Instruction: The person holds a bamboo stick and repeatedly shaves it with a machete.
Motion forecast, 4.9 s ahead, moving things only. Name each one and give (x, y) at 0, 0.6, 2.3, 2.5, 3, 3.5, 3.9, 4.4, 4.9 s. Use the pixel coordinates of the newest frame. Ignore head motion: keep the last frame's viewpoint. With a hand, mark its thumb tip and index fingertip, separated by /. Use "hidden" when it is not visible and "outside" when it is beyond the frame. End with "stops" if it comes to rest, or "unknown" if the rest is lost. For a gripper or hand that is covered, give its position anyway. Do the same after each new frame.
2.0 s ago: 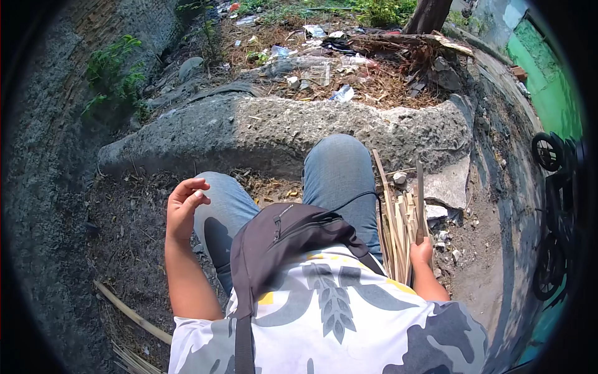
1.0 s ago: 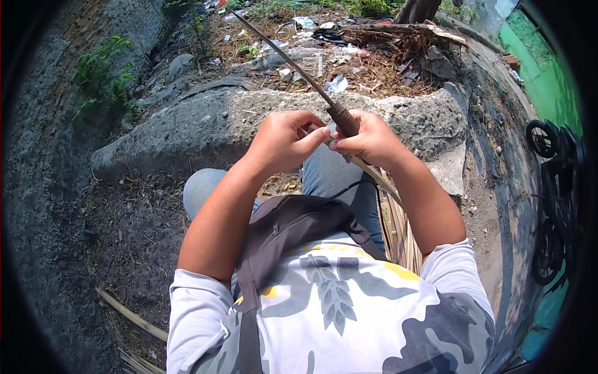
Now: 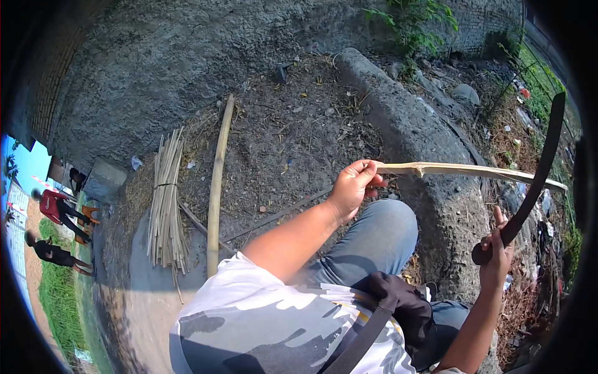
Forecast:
machete with a brown handle: (536, 187) (519, 168) (517, 187) (528, 193) (457, 177) (438, 177) (433, 178) (427, 190) (437, 192)
long split bamboo stick: (472, 170) (473, 208) (472, 236) (489, 234) (468, 171) (470, 182) (469, 182) (471, 185) (471, 177)
left hand: (372, 162)/(380, 166) (375, 225)/(379, 215) (393, 276)/(417, 154) (409, 284)/(422, 242) (408, 201)/(401, 201) (406, 203)/(398, 202) stops
right hand: (496, 231)/(500, 222) (481, 209)/(485, 205) (467, 241)/(477, 234) (471, 238)/(479, 233) (458, 246)/(469, 242) (452, 244)/(460, 236) (453, 241)/(459, 238) (458, 244)/(462, 240) (465, 245)/(469, 244)

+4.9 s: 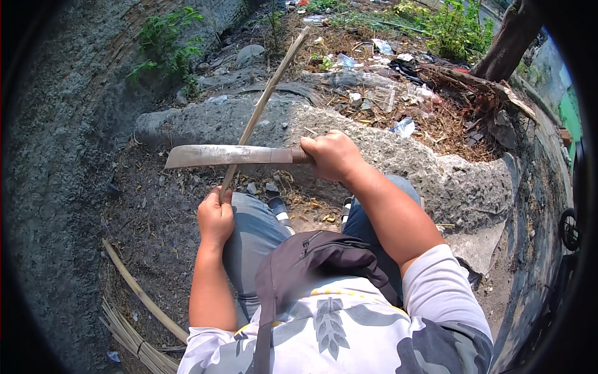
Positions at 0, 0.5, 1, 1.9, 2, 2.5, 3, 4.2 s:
machete with a brown handle: (243, 154) (247, 152) (245, 163) (253, 132) (244, 165) (246, 158) (270, 101) (281, 81)
long split bamboo stick: (257, 112) (261, 121) (267, 119) (260, 120) (260, 116) (264, 116) (267, 114) (267, 112)
right hand: (313, 154)/(314, 150) (316, 147)/(316, 144) (315, 165)/(313, 157) (319, 153)/(317, 145) (314, 160)/(312, 153) (316, 156)/(314, 149) (331, 138)/(331, 131) (337, 131)/(338, 123)

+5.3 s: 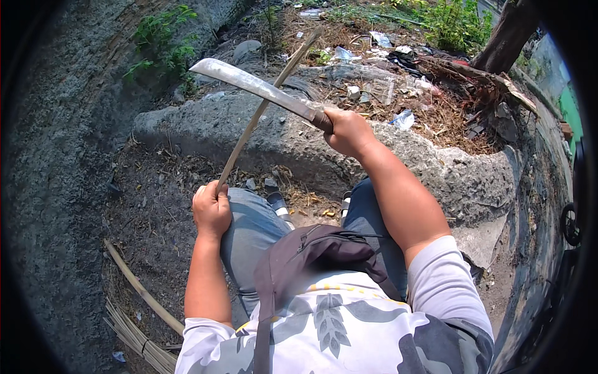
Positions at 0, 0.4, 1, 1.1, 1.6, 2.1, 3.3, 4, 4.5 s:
machete with a brown handle: (266, 91) (266, 89) (298, 57) (305, 61) (330, 49) (307, 57) (330, 68) (340, 60) (343, 53)
long split bamboo stick: (260, 110) (257, 106) (262, 110) (262, 113) (274, 117) (269, 111) (270, 105) (275, 121) (276, 115)
right hand: (326, 131)/(325, 125) (329, 129)/(326, 123) (342, 116)/(339, 108) (343, 119)/(340, 110) (353, 109)/(351, 101) (351, 113)/(349, 106) (356, 114)/(355, 106) (358, 118)/(359, 109) (368, 110)/(369, 105)

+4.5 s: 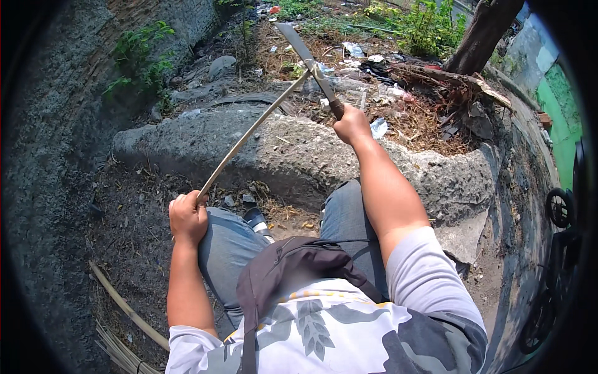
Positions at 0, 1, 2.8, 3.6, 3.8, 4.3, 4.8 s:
machete with a brown handle: (313, 67) (222, 132) (241, 111) (218, 159) (250, 103) (263, 93) (262, 88)
long split bamboo stick: (249, 133) (229, 122) (238, 121) (242, 125) (244, 127) (246, 123) (244, 121)
right hand: (339, 122)/(340, 117) (292, 151)/(288, 143) (303, 143)/(298, 137) (291, 157)/(286, 152) (307, 140)/(302, 133) (313, 136)/(306, 127) (311, 137)/(306, 130)

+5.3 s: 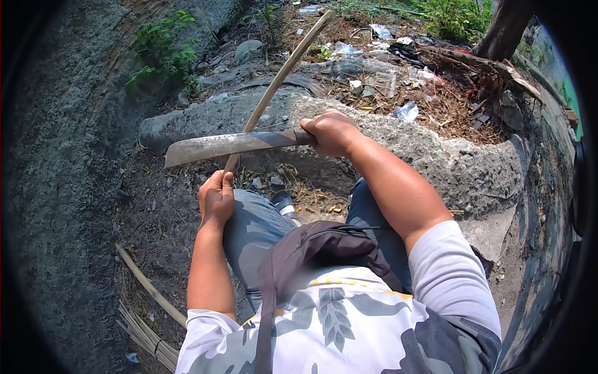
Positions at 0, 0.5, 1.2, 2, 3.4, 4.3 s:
machete with a brown handle: (243, 143) (245, 133) (247, 134) (248, 130) (239, 151) (239, 144)
long split bamboo stick: (268, 93) (285, 91) (278, 97) (275, 90) (267, 112) (261, 125)
left hand: (230, 171)/(228, 176) (246, 156)/(243, 165) (254, 164)/(254, 169) (255, 158)/(258, 167) (238, 186)/(242, 195) (231, 203)/(234, 213)

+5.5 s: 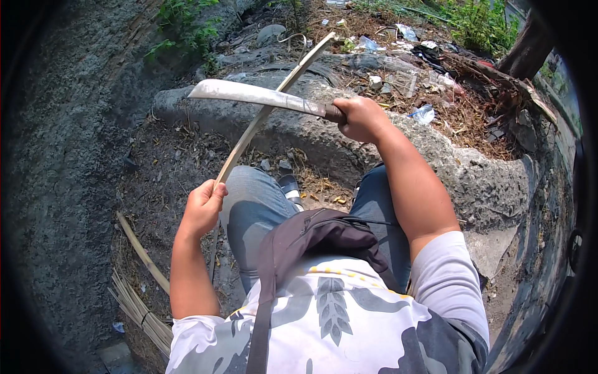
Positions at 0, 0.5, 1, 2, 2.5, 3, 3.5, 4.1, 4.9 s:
machete with a brown handle: (270, 97) (258, 122) (269, 110) (379, 67) (372, 59) (338, 35) (261, 94) (241, 125) (249, 118)
long split bamboo stick: (266, 110) (267, 118) (267, 137) (203, 127) (218, 135) (225, 128) (234, 110) (277, 90) (292, 87)
left hand: (221, 185)/(222, 198) (218, 193)/(218, 206) (217, 206)/(213, 217) (185, 228)/(189, 237) (191, 221)/(198, 229) (199, 212)/(206, 215) (211, 204)/(213, 201) (242, 166)/(244, 165) (261, 153)/(260, 154)
right hand: (347, 119)/(342, 111) (335, 127)/(334, 120) (345, 127)/(339, 118) (380, 104)/(382, 103) (371, 102)/(377, 102) (351, 96)/(361, 96) (328, 120)/(335, 110) (316, 139)/(315, 125) (319, 128)/(323, 118)

